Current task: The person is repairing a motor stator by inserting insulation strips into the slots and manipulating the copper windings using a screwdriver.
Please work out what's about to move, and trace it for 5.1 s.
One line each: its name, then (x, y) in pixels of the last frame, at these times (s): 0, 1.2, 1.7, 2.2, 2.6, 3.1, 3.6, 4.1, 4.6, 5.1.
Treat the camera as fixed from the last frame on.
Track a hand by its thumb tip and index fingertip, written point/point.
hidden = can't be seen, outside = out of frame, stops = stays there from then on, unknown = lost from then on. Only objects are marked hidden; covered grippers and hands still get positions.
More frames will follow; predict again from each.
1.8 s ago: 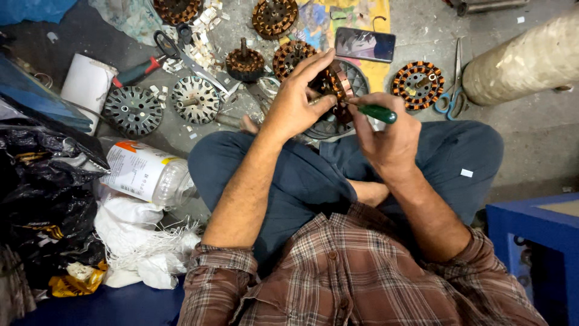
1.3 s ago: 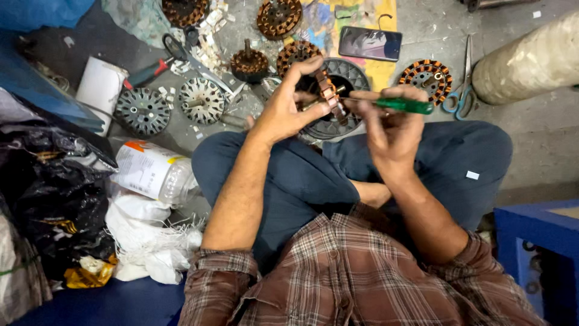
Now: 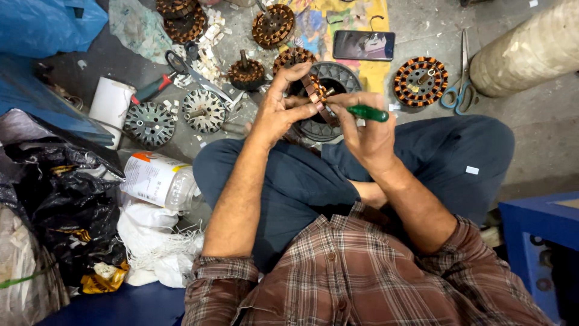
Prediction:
copper-wound motor stator with shaft: (317, 97) (313, 98) (316, 97) (316, 98) (315, 98) (316, 98) (316, 94) (322, 92) (328, 90) (318, 97)
green-handled screwdriver: (356, 110) (346, 128) (354, 91) (342, 94) (345, 70) (337, 69) (365, 159) (386, 183) stops
small white insulation strip: (472, 170) (472, 170) (472, 170) (472, 170) (472, 170) (472, 170) (472, 170) (480, 168) (488, 166) (358, 120)
left hand: (315, 108)/(308, 73) (326, 125)/(313, 96) (329, 126)/(314, 98) (329, 126)/(313, 99) (329, 126)/(312, 102) (329, 127)/(312, 102) (326, 122)/(308, 100) (304, 104)/(298, 90) (307, 100)/(301, 87) (308, 109)/(294, 72)
right hand: (335, 105)/(351, 98) (324, 110)/(333, 110) (333, 91)/(346, 72) (324, 94)/(333, 83) (326, 87)/(336, 63) (323, 90)/(329, 63) (389, 177)/(379, 161) (456, 163)/(459, 159) (480, 172)/(495, 171) (366, 130)/(366, 118)

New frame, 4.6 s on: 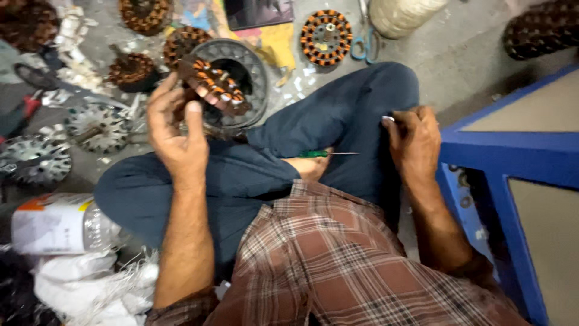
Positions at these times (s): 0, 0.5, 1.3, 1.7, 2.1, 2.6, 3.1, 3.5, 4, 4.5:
copper-wound motor stator with shaft: (214, 85) (203, 97) (203, 94) (202, 93) (208, 96) (208, 95) (213, 97) (215, 100) stops
small white insulation strip: (387, 119) (246, 118) (194, 103) (192, 101) (184, 108) hidden hidden hidden hidden hidden
left hand: (194, 103)/(180, 91) (198, 114)/(162, 76) (206, 109)/(174, 72) (206, 108)/(176, 73) (204, 107)/(178, 74) (206, 105)/(181, 74) (211, 108)/(185, 75) stops
right hand: (385, 123)/(396, 118) (268, 118)/(264, 106) (220, 103)/(219, 94) (222, 103)/(220, 95) (220, 108)/(217, 97) (217, 105)/(214, 97) (222, 100)/(218, 93) (229, 99)/(218, 91) (226, 96)/(220, 91) (228, 97)/(225, 89)

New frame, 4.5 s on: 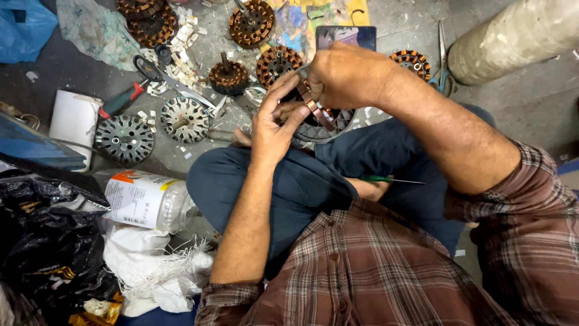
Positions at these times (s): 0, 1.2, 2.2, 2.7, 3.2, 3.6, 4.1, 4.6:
copper-wound motor stator with shaft: (314, 104) (310, 104) (308, 100) (308, 103) (308, 104) (307, 94) (303, 101) (308, 98)
green-handled screwdriver: (385, 179) (385, 179) (385, 179) (385, 179) (385, 179) (385, 179) (397, 187) hidden
left hand: (306, 110)/(294, 79) (310, 114)/(292, 79) (306, 112)/(299, 105) (300, 110)/(300, 108) (301, 108)/(290, 100) (293, 103)/(285, 90) (333, 130)/(281, 57) (339, 126)/(285, 56)
right hand: (324, 102)/(323, 95) (326, 106)/(320, 97) (321, 97)/(317, 94) (316, 106)/(311, 99) (318, 102)/(307, 87) (341, 113)/(343, 105) (353, 177)/(358, 165) (373, 179)/(371, 172)

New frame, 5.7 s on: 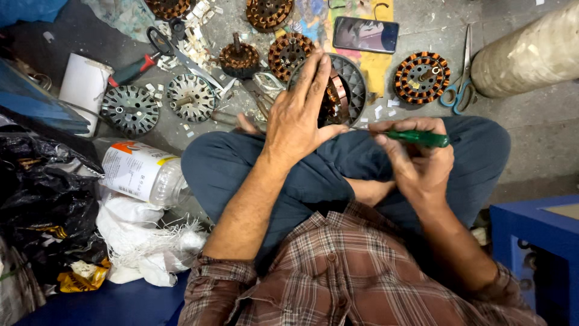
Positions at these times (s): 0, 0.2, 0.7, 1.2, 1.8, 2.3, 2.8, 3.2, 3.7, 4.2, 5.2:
copper-wound motor stator with shaft: (333, 98) (333, 98) (333, 94) (333, 93) (333, 92) (328, 90) (329, 93) (328, 90) (324, 91) (324, 89) (320, 90)
green-handled screwdriver: (403, 136) (391, 132) (378, 133) (366, 126) (373, 118) (338, 108) (408, 115) (390, 120) (382, 94) (395, 111) (382, 121)
left hand: (345, 137)/(322, 57) (347, 133)/(324, 56) (339, 124)/(325, 56) (335, 117)/(327, 55) (339, 117)/(329, 56) (333, 109)/(329, 60) (327, 107)/(321, 69) (326, 108)/(320, 68) (320, 108)/(314, 71) (321, 106)/(314, 68) (315, 104)/(310, 64)
right hand: (383, 137)/(401, 127) (370, 129)/(390, 121) (358, 123)/(373, 118) (348, 117)/(363, 107) (356, 111)/(373, 104) (337, 109)/(334, 94) (373, 111)/(396, 101) (352, 111)/(378, 106) (347, 102)/(370, 85) (352, 107)/(377, 101) (342, 109)/(363, 107)

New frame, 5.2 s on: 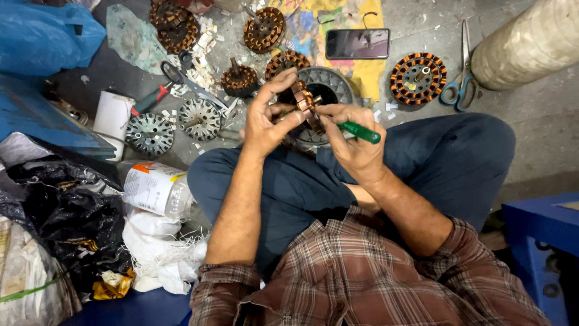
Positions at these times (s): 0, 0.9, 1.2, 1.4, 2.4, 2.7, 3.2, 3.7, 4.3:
copper-wound motor stator with shaft: (306, 103) (300, 103) (298, 109) (292, 110) (296, 111) stops
green-handled screwdriver: (350, 128) (333, 120) (339, 114) (319, 113) (291, 60) (292, 70) (319, 135) (317, 145) (316, 152)
left hand: (302, 116)/(294, 81) (300, 116)/(291, 82) (287, 120)/(279, 107) (306, 133)/(285, 112) (311, 133)/(296, 111) (311, 133)/(296, 113) (311, 130)/(295, 109) (312, 132)/(296, 113) (312, 130)/(295, 115)
right hand: (324, 120)/(341, 116) (318, 116)/(326, 108) (316, 111)/(332, 97) (306, 111)/(321, 96) (302, 94)/(293, 47) (302, 100)/(299, 56) (307, 116)/(317, 113) (309, 124)/(317, 124) (311, 123)/(307, 119)

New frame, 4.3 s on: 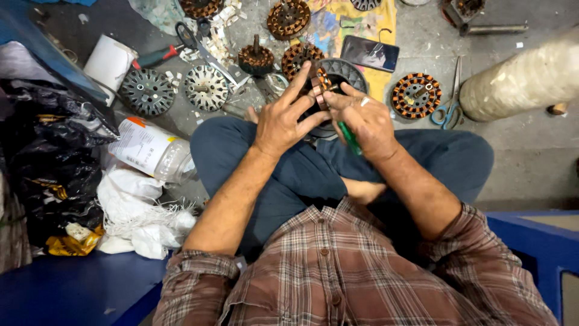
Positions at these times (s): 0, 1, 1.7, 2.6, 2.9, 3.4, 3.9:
copper-wound motor stator with shaft: (319, 89) (325, 88) (329, 87) (327, 92) (327, 92) (334, 91) (335, 90)
green-handled screwdriver: (346, 134) (373, 180) stops
small white insulation strip: hidden hidden (385, 116) (343, 164) (343, 139) (339, 93) hidden
left hand: (328, 116)/(315, 97) (332, 128)/(301, 62) (328, 121)/(317, 95) (338, 164)/(336, 160) (334, 143)/(334, 135) (325, 94)/(338, 61) (328, 93)/(338, 62)
right hand: (332, 108)/(332, 102) (397, 112)/(398, 112) (386, 117)/(395, 121) (345, 167)/(351, 158) (353, 148)/(355, 139) (348, 98)/(342, 87) (354, 89)/(347, 82)

